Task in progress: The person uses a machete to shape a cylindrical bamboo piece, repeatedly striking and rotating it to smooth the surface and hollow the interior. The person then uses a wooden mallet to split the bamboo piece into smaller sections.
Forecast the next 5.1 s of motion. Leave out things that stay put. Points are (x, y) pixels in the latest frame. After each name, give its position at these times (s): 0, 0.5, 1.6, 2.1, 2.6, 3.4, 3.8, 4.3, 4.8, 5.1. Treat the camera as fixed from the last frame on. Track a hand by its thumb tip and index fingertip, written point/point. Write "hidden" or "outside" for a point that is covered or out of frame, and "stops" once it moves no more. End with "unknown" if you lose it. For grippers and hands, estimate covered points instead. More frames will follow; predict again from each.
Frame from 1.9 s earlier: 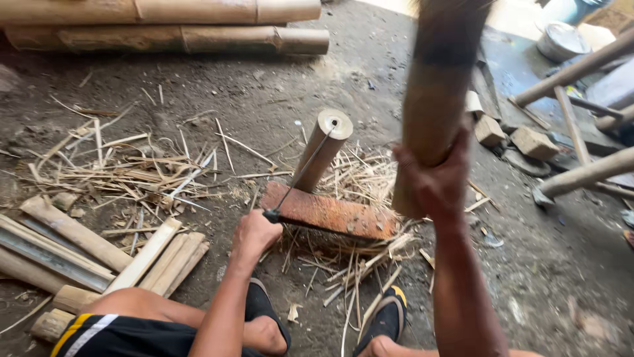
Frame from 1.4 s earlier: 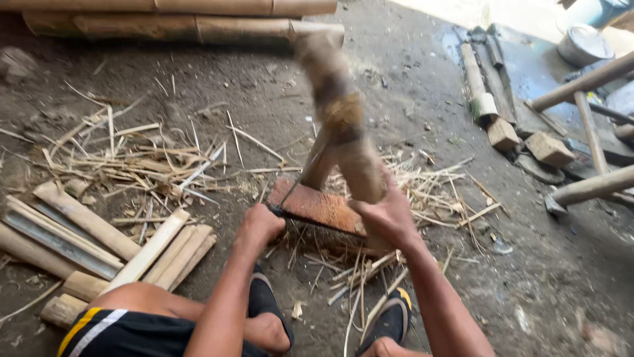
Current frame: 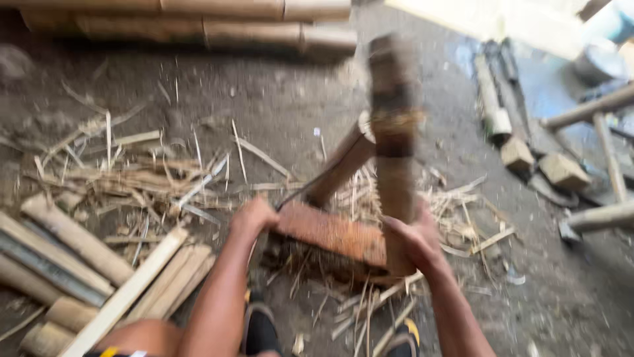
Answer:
machete with dark handle: (297, 192) (289, 194) (285, 182) (285, 163) (294, 175) (281, 169) (283, 172) (288, 170) (294, 169) (312, 170)
wooden mallet with frayed middle: (394, 149) (340, 183) (522, 137) (356, 165) (345, 193) (333, 183) (527, 178) (463, 135) (350, 192) (434, 148)
short bamboo cylinder: (342, 164) (356, 144) (357, 147) (370, 132) (380, 150) (365, 144) (367, 150) (365, 152) (372, 149) (370, 157)
left hand: (280, 215)/(265, 216) (273, 220)/(257, 217) (257, 196)/(253, 193) (259, 176)/(259, 171) (269, 181)/(268, 178) (273, 183)/(266, 173) (258, 176)/(258, 172) (266, 177)/(263, 168) (275, 170)/(269, 165) (300, 165)/(295, 160)
right hand: (388, 219)/(403, 192) (340, 235)/(361, 213) (474, 178)/(478, 153) (359, 219)/(362, 218) (336, 223)/(347, 214) (329, 226)/(332, 232) (509, 176)/(480, 164) (433, 214)/(419, 204) (343, 231)/(342, 239) (400, 213)/(407, 209)

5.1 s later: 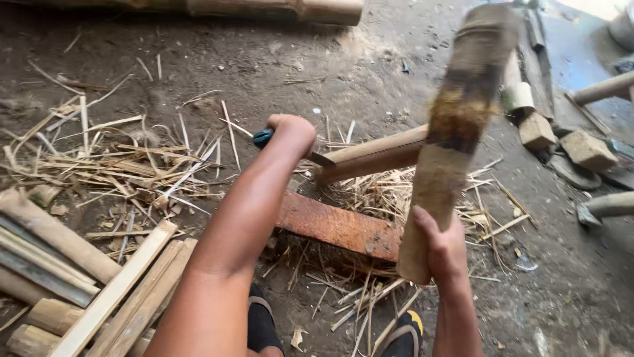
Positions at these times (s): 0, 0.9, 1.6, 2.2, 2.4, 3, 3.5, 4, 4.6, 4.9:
machete with dark handle: (312, 156) (311, 159) (310, 152) (309, 150) (305, 152) (299, 157) (301, 148) (297, 147) (300, 151) (303, 150)
wooden mallet with frayed middle: (454, 139) (385, 156) (499, 136) (424, 166) (557, 199) (541, 171) (511, 144) (399, 171) (382, 182) (491, 174)
left hand: (299, 151)/(294, 144) (297, 165)/(292, 153) (288, 164)/(285, 155) (289, 162)/(284, 150) (288, 162)/(284, 150) (287, 161)/(279, 154) (283, 159)/(276, 147) (279, 158)/(271, 144) stops
right hand: (411, 215)/(418, 207) (384, 201)/(404, 201) (456, 196)/(456, 192) (420, 219)/(406, 221) (594, 203)/(533, 183) (527, 181)/(498, 171) (474, 204)/(455, 202) (394, 224)/(384, 226) (375, 227)/(370, 234) (396, 203)/(388, 203)

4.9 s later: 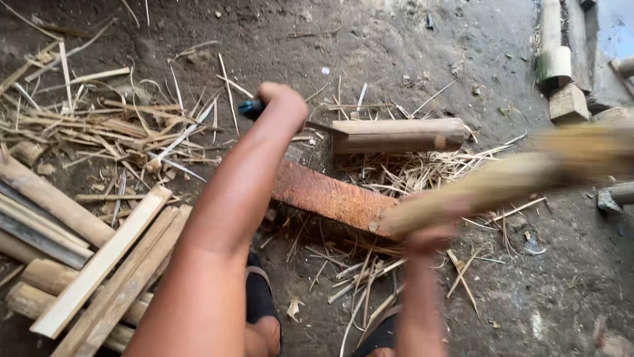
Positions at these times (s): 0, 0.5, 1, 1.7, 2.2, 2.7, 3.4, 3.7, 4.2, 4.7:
machete with dark handle: (310, 124) (252, 111) (263, 124) (378, 158) (409, 171) (354, 174) (330, 192) (350, 209) (358, 210) (351, 212)
wooden mallet with frayed middle: (525, 171) (468, 173) (383, 193) (465, 230) (467, 241) stops
short bamboo cylinder: (398, 136) (394, 145) (377, 159) (415, 156) (405, 152) (408, 164) (394, 171) (381, 155) (376, 148) (385, 150)
left hand: (285, 129)/(278, 112) (290, 124)/(283, 106) (283, 136)/(278, 121) (362, 182)/(350, 172) (394, 219)/(382, 226) (355, 226)/(345, 231) (314, 260)/(303, 250) (320, 275)/(310, 264) (322, 276)/(311, 267) (327, 277)/(317, 273)
right hand: (411, 195)/(400, 192) (417, 207)/(393, 204) (344, 222)/(341, 223) (435, 252)/(447, 264) (432, 167)/(446, 167) (396, 167)/(438, 157) (395, 178)/(398, 156) (392, 162)/(405, 139) (400, 159)/(406, 133) (439, 185)/(466, 168)

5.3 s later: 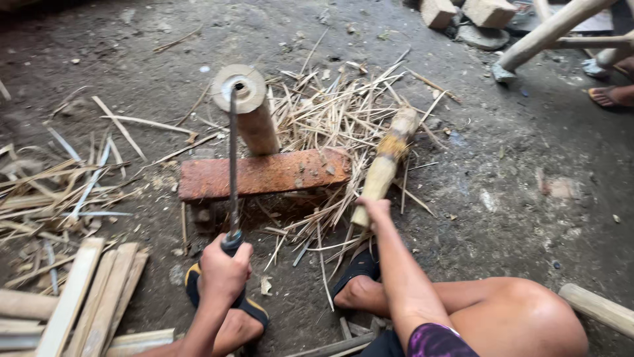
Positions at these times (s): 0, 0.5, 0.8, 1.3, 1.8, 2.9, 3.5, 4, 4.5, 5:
machete with dark handle: (234, 174) (225, 181) (215, 199) (221, 174) (229, 168) (230, 168) (212, 157) (207, 151) (197, 155) (177, 151)
wooden mallet with frayed middle: (386, 164) (383, 41) outside (229, 19) (237, 129) (301, 25) (249, 120) (248, 151) (346, 33) (279, 138)
short bamboo cylinder: (249, 111) (249, 111) (249, 111) (249, 111) (249, 111) (255, 100) (270, 69) (285, 82) (275, 91) (318, 97)
left hand: (246, 243)/(243, 252) (246, 228)/(245, 237) (239, 239)/(240, 250) (231, 223)/(225, 225) (236, 209)/(231, 210) (226, 215)/(219, 213) (207, 189)/(201, 187) (188, 176)/(183, 167) (172, 179)/(179, 173) (176, 168)/(166, 165)
right hand: (355, 199)/(370, 201) (351, 157)/(380, 118) (320, 69)/outside (280, 176)/(301, 110) (306, 201)/(302, 144) (303, 152)/(331, 98) (276, 193)/(286, 157) (252, 192)/(270, 163) (289, 156)/(311, 125) (286, 193)/(293, 181)

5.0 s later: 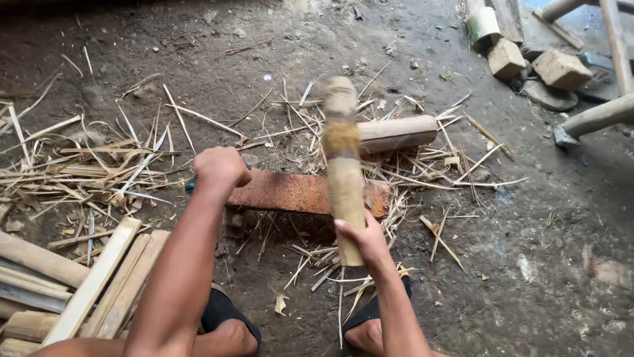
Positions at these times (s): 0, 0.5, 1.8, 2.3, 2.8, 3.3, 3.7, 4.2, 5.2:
machete with dark handle: (248, 162) (409, 172) hidden (411, 184) (411, 184) (411, 184) (411, 184) (405, 195) (418, 161)
wooden mallet with frayed middle: (344, 169) (418, 205) (435, 207) stops
short bamboo cylinder: (386, 135) (369, 142) (369, 142) (369, 142) (363, 138) (360, 140) (322, 114) (329, 111) (324, 116)
split bamboo strip: hidden hidden (202, 126) (195, 141) (185, 165) stops
left hand: (239, 175)/(231, 169) (391, 215)/(370, 216) (226, 138)/(227, 124) (218, 161)/(198, 155) (378, 152)/(373, 136) (325, 118)/(322, 142) (322, 109)/(296, 88) (333, 90)/(311, 74) (404, 200)/(399, 204)
right hand: (339, 223)/(345, 212) (405, 219)/(417, 218) (328, 201)/(330, 192) (306, 237)/(306, 226) (391, 207)/(391, 205) (395, 172)/(424, 153) (341, 146)/(350, 116) (384, 222)/(396, 215) (424, 211)/(424, 207)

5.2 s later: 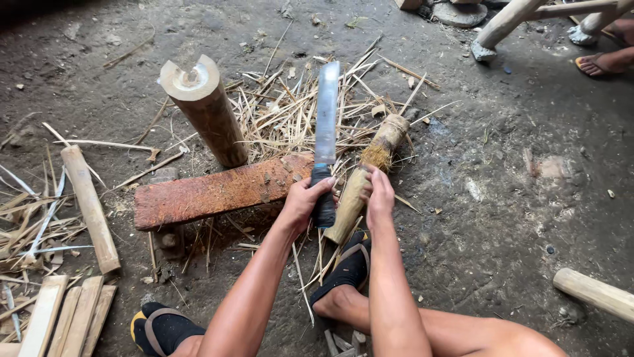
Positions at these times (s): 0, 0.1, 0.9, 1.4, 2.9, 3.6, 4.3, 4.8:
machete with dark handle: (326, 139) (320, 143) (221, 188) (210, 188) (222, 196) (226, 190) (226, 176) (241, 180)
wooden mallet with frayed middle: (369, 174) (370, 175) (340, 111) (233, 202) (287, 183) (212, 144) (220, 163) (335, 168)
left hand: (330, 182)/(330, 185) (329, 189)/(324, 187) (262, 241)/(252, 235) (256, 235)/(249, 230) (260, 227)/(255, 226) (258, 216)/(256, 219) (248, 221)/(243, 223) (270, 219)/(266, 227)
right hand: (367, 181)/(368, 176) (364, 187)/(384, 187) (319, 199)/(337, 158) (265, 250)/(282, 205) (291, 231)/(315, 192) (300, 187)/(300, 128) (289, 218)/(293, 168) (326, 200)/(355, 184)

